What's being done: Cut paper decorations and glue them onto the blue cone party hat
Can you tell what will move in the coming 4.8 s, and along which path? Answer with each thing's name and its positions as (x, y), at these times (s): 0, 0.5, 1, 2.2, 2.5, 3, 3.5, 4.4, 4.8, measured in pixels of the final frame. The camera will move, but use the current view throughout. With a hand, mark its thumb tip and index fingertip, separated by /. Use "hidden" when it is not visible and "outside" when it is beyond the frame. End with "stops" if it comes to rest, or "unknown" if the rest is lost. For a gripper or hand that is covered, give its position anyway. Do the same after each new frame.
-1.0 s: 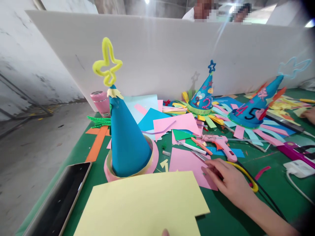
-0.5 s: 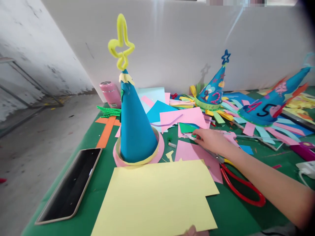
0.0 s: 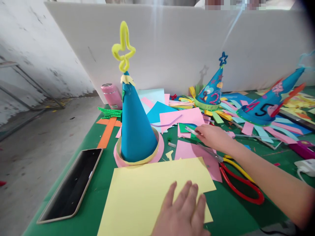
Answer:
yellow paper sheet: (154, 199) (141, 192) stops
white marker with blue end: (195, 133) (202, 148) (187, 156) (270, 134) (252, 134) (204, 157) (203, 161) (203, 158) (202, 157)
clear marker cap: (188, 129) (204, 129) (177, 151) (170, 160) (180, 185) hidden hidden hidden hidden
left hand: (213, 234)/(210, 204) (182, 214)/(182, 183) (176, 160)/(176, 144) (168, 163)/(171, 164) (177, 185)/(182, 183) (188, 195)/(184, 200) (180, 190)/(183, 184) (175, 189)/(182, 181) (174, 187)/(183, 176)
right hand: (198, 133)/(198, 135) (202, 143)/(199, 140) (190, 160)/(184, 156) (271, 127)/(268, 135) (249, 129)/(243, 126) (198, 156)/(196, 160) (193, 161)/(192, 165) (193, 158)/(195, 163) (194, 157)/(195, 164)

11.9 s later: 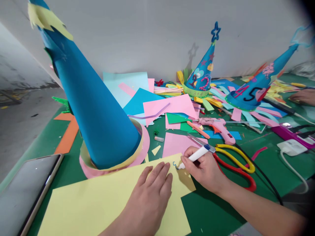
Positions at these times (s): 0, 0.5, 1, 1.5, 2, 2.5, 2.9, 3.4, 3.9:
right hand: (183, 158)/(185, 165) (184, 156)/(188, 164) (184, 155)/(187, 162) (186, 158)/(188, 163) (186, 157)/(188, 164) (187, 156)/(189, 162) stops

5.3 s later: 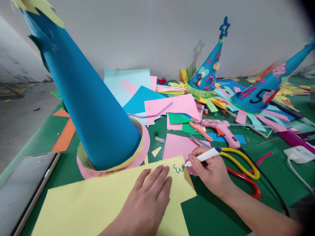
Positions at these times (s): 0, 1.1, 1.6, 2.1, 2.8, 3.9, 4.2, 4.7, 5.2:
right hand: (190, 157)/(192, 165) (186, 160)/(185, 162) (185, 161)/(185, 163) (185, 161)/(184, 161) (186, 159)/(187, 162) (187, 159)/(187, 162) (187, 157)/(188, 162) stops

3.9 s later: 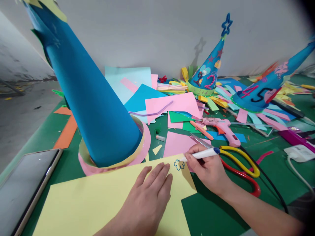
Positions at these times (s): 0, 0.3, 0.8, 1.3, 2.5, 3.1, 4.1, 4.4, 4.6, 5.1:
white marker with blue end: (200, 155) (202, 154) (202, 154) (202, 155) (203, 155) (205, 154) (216, 150) (217, 152) (213, 152) (204, 155)
right hand: (187, 156)/(188, 160) (188, 155)/(189, 160) (188, 156)/(190, 161) (188, 155)/(190, 161) (189, 156)/(191, 162) (190, 154)/(193, 159) (204, 149)/(201, 147) (204, 149)/(200, 147) (202, 149)/(198, 148) (193, 154)/(192, 160)

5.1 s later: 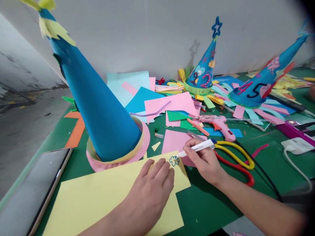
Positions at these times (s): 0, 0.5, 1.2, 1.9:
right hand: (186, 148)/(186, 154) (182, 152)/(182, 156) stops

